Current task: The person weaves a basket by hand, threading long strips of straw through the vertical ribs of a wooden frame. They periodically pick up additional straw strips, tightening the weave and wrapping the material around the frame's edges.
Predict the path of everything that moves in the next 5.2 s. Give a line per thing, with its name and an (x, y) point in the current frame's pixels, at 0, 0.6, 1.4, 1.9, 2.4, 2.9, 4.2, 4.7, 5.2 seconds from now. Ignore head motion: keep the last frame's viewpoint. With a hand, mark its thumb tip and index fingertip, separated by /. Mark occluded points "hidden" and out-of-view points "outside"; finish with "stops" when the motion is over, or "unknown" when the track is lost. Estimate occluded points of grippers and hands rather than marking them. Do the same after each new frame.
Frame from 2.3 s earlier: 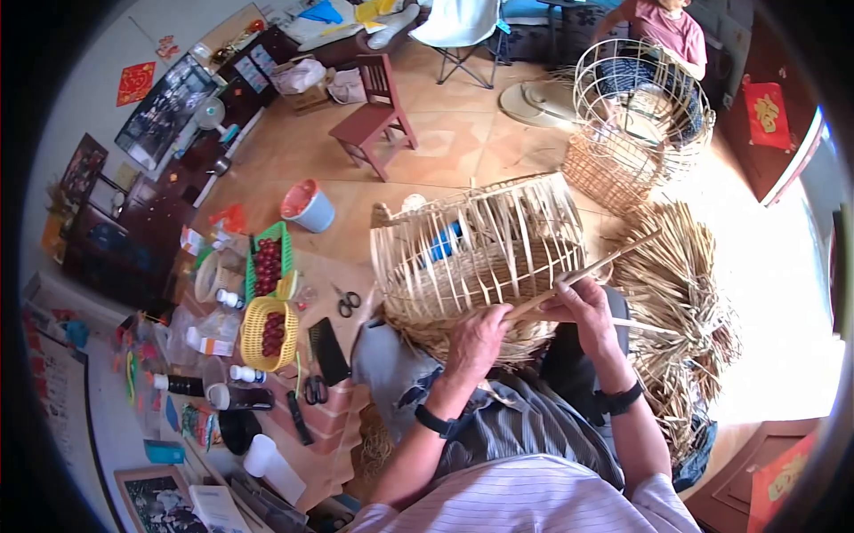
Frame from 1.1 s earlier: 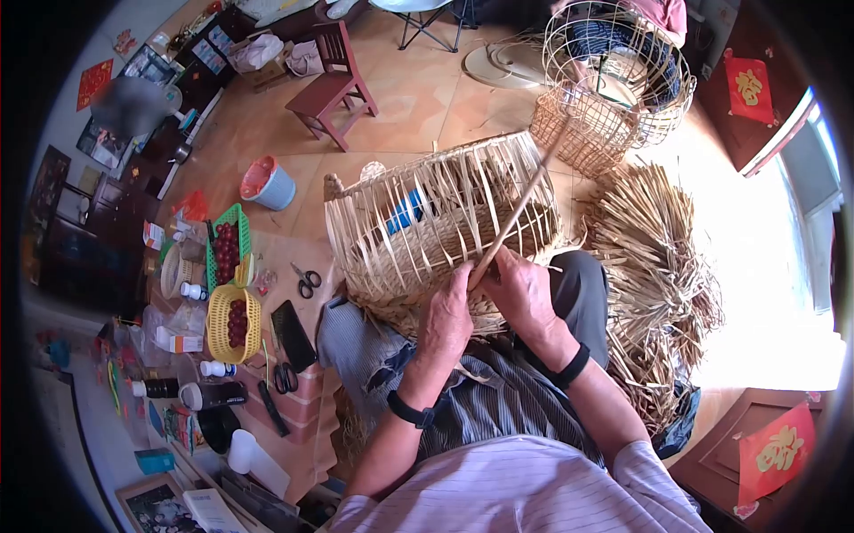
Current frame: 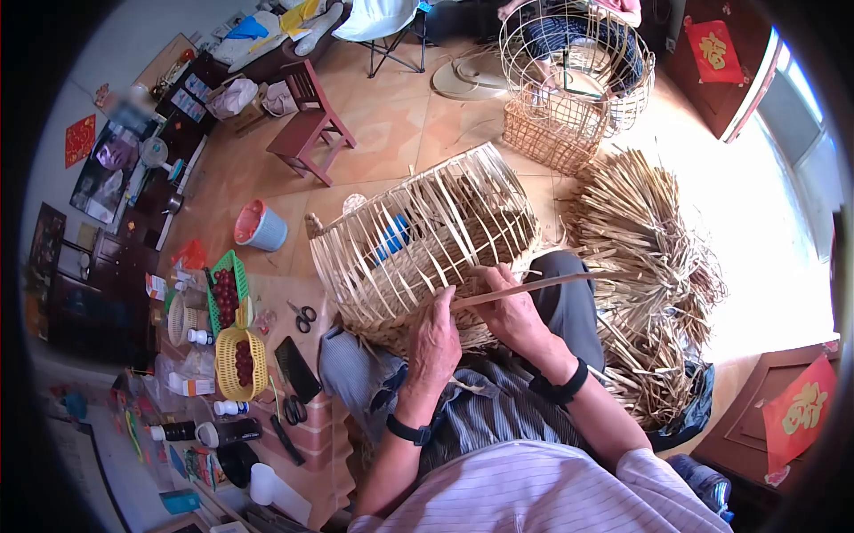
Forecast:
woven straw basket with ribbed frame: (424, 247) (425, 253) (429, 249) (433, 242) (423, 245) (410, 261) (402, 269) stops
long straw strip: (520, 288) (478, 211) (458, 308) (420, 266) (455, 282) (478, 270) (474, 286) hidden hidden
long straw strip: (575, 304) (575, 304) (575, 304) (575, 304) (575, 304) (482, 325) (423, 347) (416, 288) (446, 251)
left hand: (449, 317)/(449, 288) (452, 315)/(441, 282) (457, 322)/(452, 291) (452, 321)/(451, 302) (453, 316)/(456, 287) (465, 295)/(459, 297) (404, 319)/(406, 291) (402, 311)/(407, 290) (408, 300)/(409, 290)
right hand: (474, 301)/(474, 271) (457, 259)/(457, 252) (463, 293)/(453, 279) (465, 290)/(468, 276) (500, 276)/(512, 275) (507, 263)/(506, 264) (504, 265)/(490, 277) (462, 254)/(454, 283) (434, 291)/(438, 269)

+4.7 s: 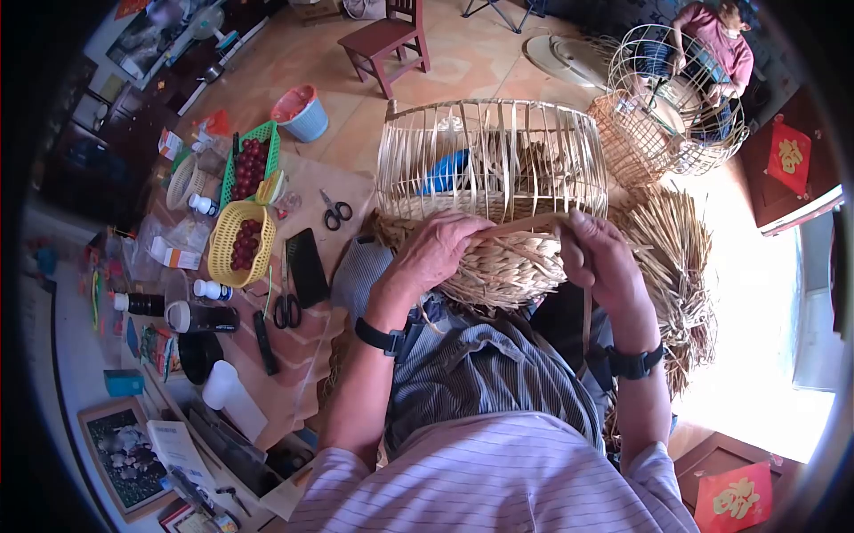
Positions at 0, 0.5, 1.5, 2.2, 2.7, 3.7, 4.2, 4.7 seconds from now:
woven straw basket with ribbed frame: (491, 200) (488, 197) (507, 199) (503, 193) stops
long straw strip: hidden hidden hidden (603, 260) (603, 260) (538, 281) (554, 159) (494, 148)
long straw strip: (540, 220) (575, 199) (542, 171) (449, 159) (491, 182) (591, 244) (630, 256) (630, 256)
left hand: (474, 241)/(489, 221) (483, 232)/(486, 222) (474, 234)/(491, 224) (475, 241)/(489, 231) (451, 227)/(480, 208) (493, 229)/(506, 225) (492, 227)/(502, 203) (500, 221)/(497, 225)
right hand: (580, 209)/(556, 232) (528, 233)/(530, 214) (503, 216)/(509, 211) (505, 226)/(515, 215) (516, 243)/(536, 229) (554, 302)/(558, 290) (544, 165)/(533, 167) (507, 172)/(514, 171)

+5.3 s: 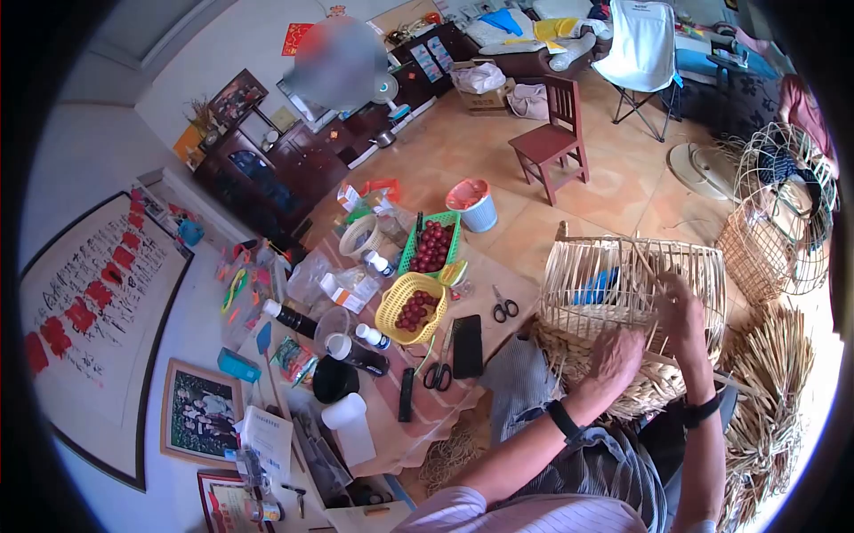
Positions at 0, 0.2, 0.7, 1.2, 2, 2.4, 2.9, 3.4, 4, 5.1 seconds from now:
woven straw basket with ribbed frame: (631, 320) (631, 320) (634, 321) (633, 321) (648, 321) stops
long straw strip: (650, 273) (667, 299) (680, 371) (694, 366) (695, 388) stops
long straw strip: (721, 378) (721, 378) (670, 395) (681, 389) (706, 392) stops
left hand: (635, 339)/(629, 343) (637, 340)/(632, 341) (647, 352)/(636, 354) (646, 354)/(642, 345) (634, 353)/(637, 345) stops
right hand: (662, 297)/(662, 281) (674, 306)/(680, 296) (699, 366)/(687, 370) (750, 365)/(744, 364) (706, 407)/(707, 399) (694, 477)/(699, 466) (693, 489)/(705, 472) (666, 497)/(672, 493) (681, 496)/(686, 487) (669, 498)/(673, 496)

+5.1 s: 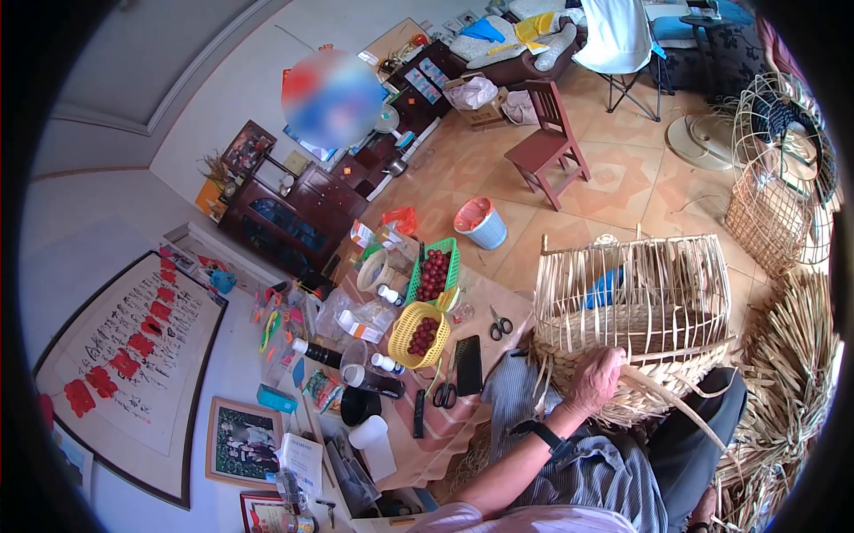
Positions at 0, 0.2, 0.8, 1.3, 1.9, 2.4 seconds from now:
woven straw basket with ribbed frame: (632, 326) (633, 326) (631, 326) (632, 327) (651, 313) (663, 314)
long straw strip: (681, 405) (681, 405) (680, 404) (680, 404) (677, 416) (667, 428)
left hand: (619, 359)/(620, 353) (619, 358)/(620, 352) (619, 359)/(620, 352) (619, 359)/(620, 352) (604, 360)/(608, 352) (599, 356)/(604, 345)
right hand: (699, 496)/(703, 494) (697, 493)/(701, 490) (704, 466)/(707, 462) (709, 462)/(710, 457) (708, 479)/(707, 482) (705, 471)/(706, 467)

